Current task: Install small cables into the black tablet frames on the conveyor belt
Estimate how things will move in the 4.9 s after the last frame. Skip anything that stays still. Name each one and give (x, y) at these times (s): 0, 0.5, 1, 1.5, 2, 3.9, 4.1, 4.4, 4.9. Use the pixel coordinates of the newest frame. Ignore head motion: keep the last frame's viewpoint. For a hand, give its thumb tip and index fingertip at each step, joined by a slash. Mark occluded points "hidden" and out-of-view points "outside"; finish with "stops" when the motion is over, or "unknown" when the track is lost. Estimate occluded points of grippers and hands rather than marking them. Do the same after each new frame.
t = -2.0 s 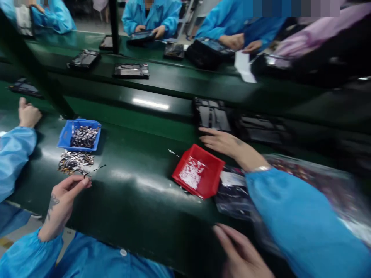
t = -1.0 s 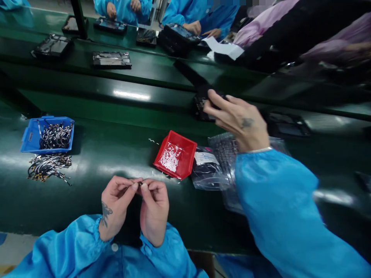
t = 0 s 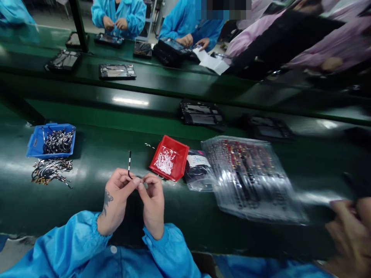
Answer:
black tablet frame: (201, 113) (201, 113) (201, 113) (201, 113) (201, 113) (170, 108) (165, 103) (144, 129) (123, 178)
small black flex cable: (131, 171) (180, 169) (177, 154) (174, 159) (171, 158) (83, 176) (83, 176) (71, 177) (78, 194)
left hand: (138, 178)/(132, 176) (188, 180)/(183, 173) (177, 154)/(180, 156) (167, 162)/(172, 163) (169, 159)/(171, 164) (82, 175)/(87, 180) (83, 174)/(87, 179) (71, 176)/(75, 179) (80, 195)/(81, 201)
right hand: (140, 184)/(145, 184) (185, 157)/(185, 164) (184, 156)/(177, 153) (184, 154)/(178, 166) (180, 157)/(177, 165) (185, 108)/(184, 112) (183, 97)/(181, 100) (160, 112)/(159, 109) (121, 152)/(120, 147)

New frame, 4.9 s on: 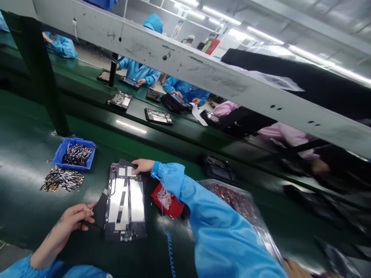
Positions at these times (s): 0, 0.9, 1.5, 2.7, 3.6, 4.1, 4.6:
small black flex cable: (92, 209) (96, 224) (120, 202) (108, 198) (107, 193) (114, 190) (113, 189)
left hand: (94, 210)/(92, 217) (95, 224)/(96, 229) (123, 201)/(124, 197) (104, 197)/(102, 204) (106, 199)/(103, 201) (104, 198)/(113, 197) (105, 198)/(115, 196)
right hand: (131, 175)/(129, 171) (139, 245)/(148, 220) (118, 203)/(113, 211) (110, 197)/(115, 206) (107, 194)/(104, 194) (116, 187)/(116, 190) (115, 187)/(115, 189)

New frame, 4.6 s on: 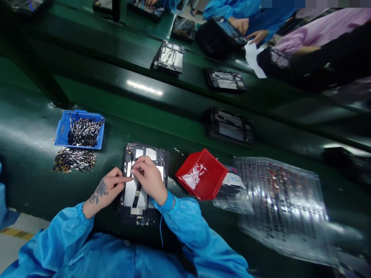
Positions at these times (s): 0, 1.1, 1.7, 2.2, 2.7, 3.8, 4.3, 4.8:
black tablet frame: (144, 184) (146, 188) (153, 117) (154, 91) (136, 93) stops
black tablet frame: (231, 126) (231, 126) (219, 114) (213, 108) (155, 164) (137, 185) stops
small black flex cable: hidden hidden hidden hidden (52, 166) hidden hidden (114, 176)
left hand: (122, 181)/(133, 179) (137, 219)/(144, 204) (142, 141)/(148, 127) (151, 134)/(158, 114) (51, 170)/(55, 168) unknown
right hand: (133, 169)/(133, 171) (175, 167)/(180, 170) unknown

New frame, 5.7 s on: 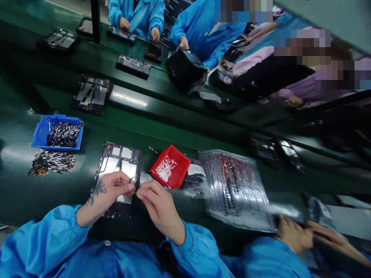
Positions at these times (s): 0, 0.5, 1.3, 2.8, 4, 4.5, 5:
small black flex cable: (133, 184) (135, 187) (145, 176) (177, 167) (176, 166) (173, 167) (152, 163)
left hand: (137, 186)/(132, 187) (132, 188)/(134, 190) (143, 186)/(140, 178) (173, 169)/(178, 172) (175, 171)/(175, 173) (171, 169)/(175, 172) (153, 162)/(154, 164)
right hand: (142, 193)/(136, 196) (138, 189)/(137, 193) (151, 178)/(149, 167) (178, 170)/(178, 172) (179, 163)/(176, 167) (177, 170)/(171, 168) (178, 163)/(178, 169)

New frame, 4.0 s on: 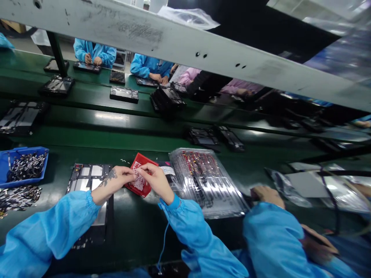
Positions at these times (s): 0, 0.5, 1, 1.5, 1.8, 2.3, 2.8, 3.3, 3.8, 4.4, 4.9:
small black flex cable: (136, 171) (133, 173) (114, 174) (85, 185) (76, 187) (79, 182) (75, 184) (72, 190) stops
left hand: (136, 176)/(138, 178) (132, 175)/(137, 177) (114, 173)/(117, 174) (86, 175)/(90, 176) (76, 177)/(83, 178) (78, 174)/(82, 174) (70, 190)/(68, 201) (58, 195)/(64, 188) (66, 199)/(71, 187) (65, 201)/(70, 189) (65, 200)/(68, 191)
right hand: (137, 168)/(137, 172) (136, 175)/(133, 174) (143, 168)/(144, 174) (138, 163)/(137, 165) (130, 163)/(132, 165) (75, 188)/(78, 187) (71, 186)/(76, 196) (72, 195)/(77, 201) (74, 194)/(77, 200) (73, 196)/(77, 200) (73, 188)/(73, 191)

